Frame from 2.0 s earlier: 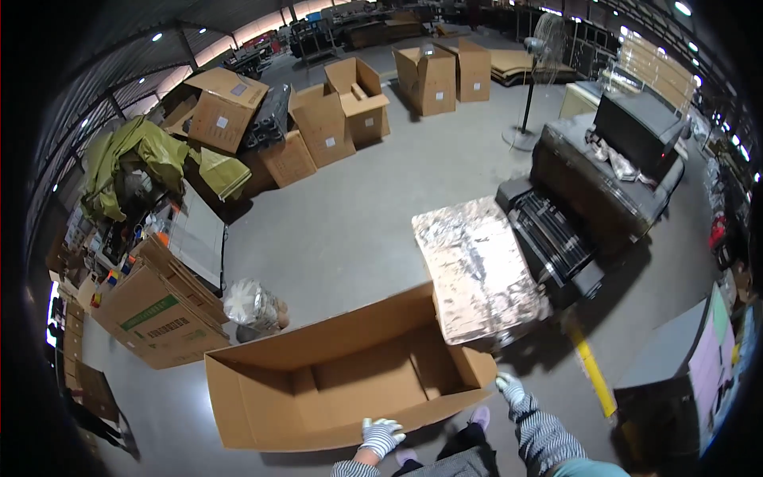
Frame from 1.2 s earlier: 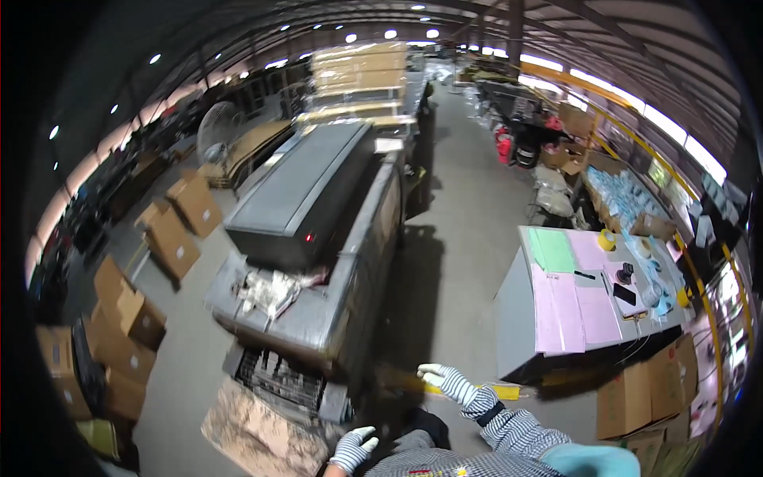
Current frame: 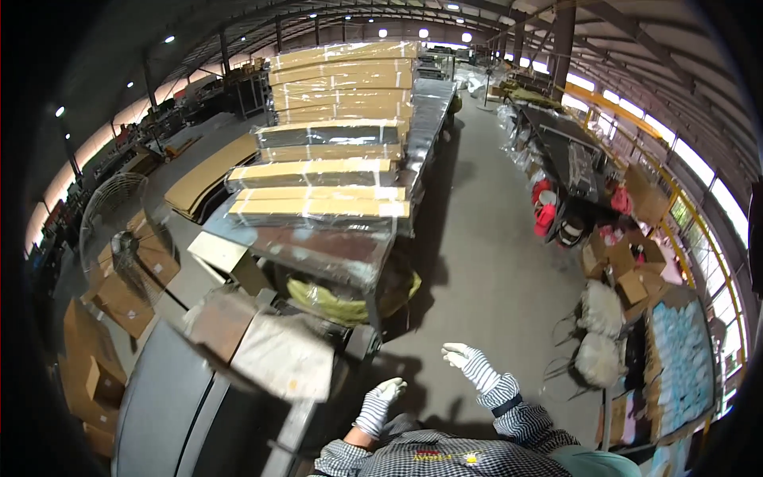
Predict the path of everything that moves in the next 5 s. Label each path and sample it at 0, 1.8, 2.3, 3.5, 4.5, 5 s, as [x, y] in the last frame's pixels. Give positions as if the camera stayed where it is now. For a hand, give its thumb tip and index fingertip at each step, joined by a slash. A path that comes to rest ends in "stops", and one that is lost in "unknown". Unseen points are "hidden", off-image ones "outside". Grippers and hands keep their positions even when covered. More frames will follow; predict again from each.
long plastic-wrapped cardboard pack: [320, 209] [358, 171] [371, 210] [343, 272] [327, 292] [316, 290]
long plastic-wrapped cardboard pack: [320, 193] [358, 180] [366, 200] [320, 262] [303, 255] [293, 277]
left hand: [394, 385]/[400, 381] [406, 209]/[411, 208] [402, 227]/[390, 242] [349, 289]/[345, 293] [318, 343]/[325, 343] [373, 215]/[366, 233]
right hand: [447, 356]/[444, 347] [435, 211]/[422, 189] [422, 217]/[403, 201] [347, 255]/[319, 250] [302, 268]/[281, 256] [379, 187]/[369, 168]

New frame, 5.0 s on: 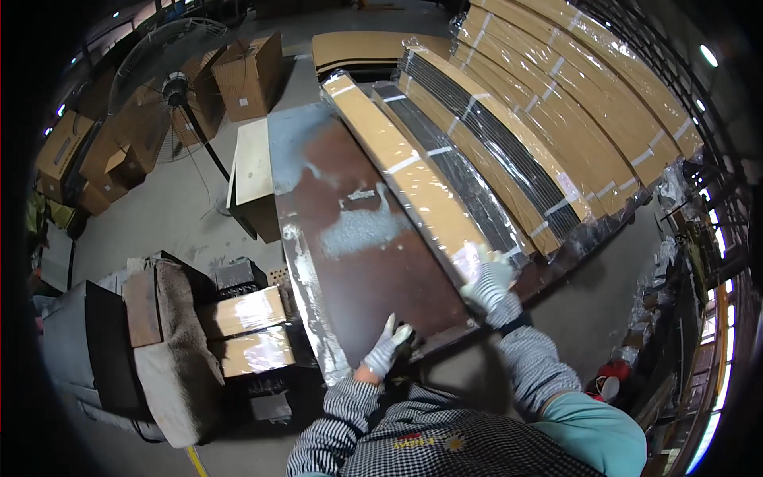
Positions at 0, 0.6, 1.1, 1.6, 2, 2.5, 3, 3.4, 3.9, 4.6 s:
long plastic-wrapped cardboard pack: [411, 179] [372, 259] [415, 282] [366, 324] [312, 386] [278, 388] [257, 397] [268, 376] [258, 354] [258, 354]
long plastic-wrapped cardboard pack: [459, 173] [437, 194] [435, 243] [382, 279] [309, 330] [280, 327] [275, 325] [286, 314] [257, 308] hidden
long plastic-wrapped cardboard pack: hidden [446, 170] [446, 170] [446, 170] [446, 170] [446, 170] [446, 170] [446, 170] [445, 174] [434, 232]
left hand: [408, 329]/[392, 318] [443, 354]/[415, 331] [464, 337]/[458, 336] [428, 362]/[414, 353] [353, 384]/[334, 385] [293, 381]/[287, 374] [282, 383]/[274, 376] [238, 393]/[251, 372] [349, 367]/[365, 366] [483, 335]/[450, 328]
right hand: [463, 289]/[482, 246] [460, 286]/[479, 246] [488, 330]/[506, 290] [464, 350]/[466, 308] [389, 352]/[363, 316] [319, 353]/[290, 316] [309, 350]/[282, 314] [265, 345]/[244, 316] [488, 261]/[513, 225] [579, 211]/[592, 181]

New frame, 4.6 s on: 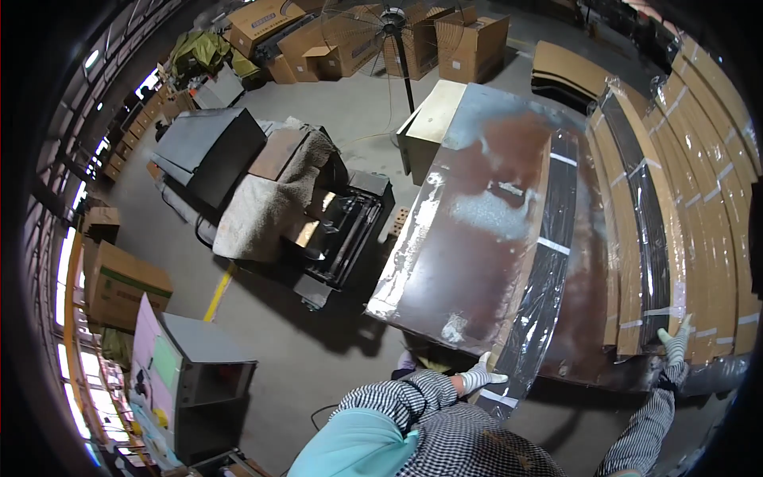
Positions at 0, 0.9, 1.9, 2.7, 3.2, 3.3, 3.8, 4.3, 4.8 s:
long plastic-wrapped cardboard pack: [542, 268] [508, 290] [386, 296] [375, 268] [370, 271] [367, 273] [373, 270] [422, 296] [443, 272]
long plastic-wrapped cardboard pack: [650, 209] [553, 277] [415, 265] [371, 231] [367, 232] [366, 233] [379, 232] [446, 261] [461, 249]
left hand: [508, 379]/[491, 354] [506, 379]/[502, 373] [418, 345]/[401, 335] [343, 279]/[358, 281] [337, 278]/[348, 277] [332, 276]/[344, 274] [340, 272]/[351, 270] [445, 341]/[453, 338] [465, 344]/[466, 335]
right hand: [667, 337]/[695, 315] [529, 391]/[571, 366] [468, 346]/[474, 301] [372, 276]/[377, 232] [363, 272]/[370, 230] [360, 271]/[367, 230] [375, 262]/[376, 223] [489, 333]/[500, 288] [510, 355]/[535, 320]

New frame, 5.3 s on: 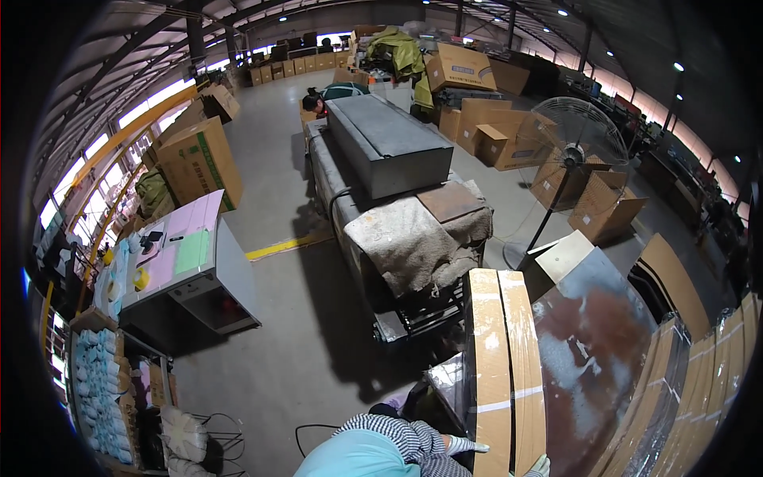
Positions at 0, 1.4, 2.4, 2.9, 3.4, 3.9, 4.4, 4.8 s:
long plastic-wrapped cardboard pack: [491, 376] [491, 373] [457, 369] [439, 340] [435, 315] [424, 302] hidden hidden
long plastic-wrapped cardboard pack: [526, 370] [524, 367] [491, 352] [470, 321] [471, 287] [457, 295] hidden hidden
long plastic-wrapped cardboard pack: hidden hidden hidden hidden hidden hidden [654, 399] [642, 437]
left hand: [477, 453]/[485, 443] [468, 450]/[479, 446] [465, 426]/[449, 414] [436, 352]/[420, 340] [407, 302]/[405, 311] [371, 343]/[379, 349] [437, 350]/[444, 359] [545, 452]/[538, 453]
right hand: [510, 470]/[546, 455] [504, 470]/[546, 453] [490, 452]/[525, 423] [470, 363]/[493, 331] [485, 306]/[507, 293] [479, 318]/[464, 325] [526, 376]/[540, 379] outside

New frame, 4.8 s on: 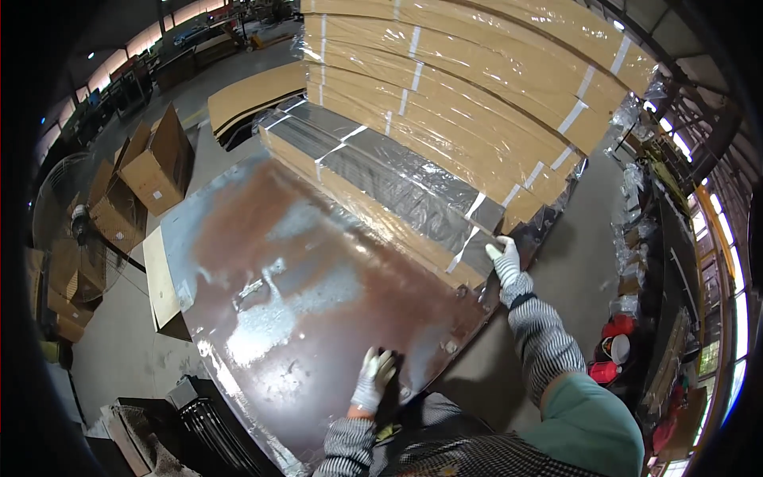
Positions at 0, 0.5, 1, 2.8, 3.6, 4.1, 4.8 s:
long plastic-wrapped cardboard pack: [381, 197] [343, 239] [320, 241] outside [248, 472] [256, 474] [245, 454]
long plastic-wrapped cardboard pack: [364, 217] [372, 208] [345, 210] [257, 438] [225, 434] [225, 444] [212, 427]
left hand: [373, 359]/[375, 348] [358, 326]/[372, 311] [346, 317]/[364, 303] outside/[301, 472] outside/[260, 467] outside/[256, 473] outside
right hand: [487, 247]/[497, 239] [465, 255]/[465, 255] [439, 272]/[428, 262] [324, 459]/[282, 429] [263, 459]/[226, 432] [254, 469]/[217, 440] [235, 407]/[237, 395]

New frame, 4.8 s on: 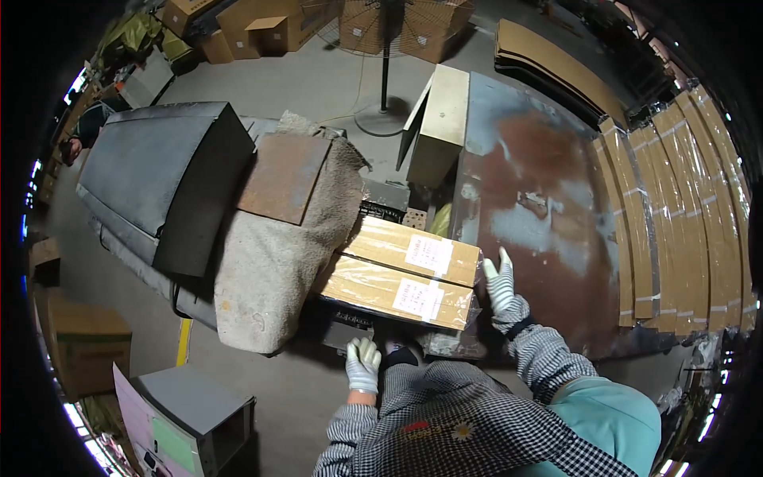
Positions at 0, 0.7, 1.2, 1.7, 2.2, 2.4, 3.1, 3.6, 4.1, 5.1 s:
long plastic-wrapped cardboard pack: [626, 221] [626, 221] [623, 228] [596, 226] [567, 218] [551, 215] [522, 297] [482, 315] [426, 316] [393, 281]
long plastic-wrapped cardboard pack: hidden [608, 227] [608, 227] [603, 261] [595, 231] [583, 219] [557, 285] [515, 291] [448, 274] [412, 242]
left hand: [347, 343]/[355, 345] [447, 309]/[454, 307] [603, 297]/[587, 294] [630, 283]/[621, 270] [580, 275]/[578, 276] [551, 279]/[557, 282] [536, 369]/[517, 358] [523, 379]/[490, 361] [463, 363]/[445, 348] [402, 320]/[406, 310]
right hand: [479, 261]/[486, 255] [549, 284]/[563, 271] [639, 307]/[642, 313] [620, 316]/[619, 319] [612, 307]/[609, 306] [598, 301]/[592, 292] [554, 374]/[584, 354] [549, 387]/[570, 353] [514, 353]/[517, 309] [461, 313]/[459, 266]

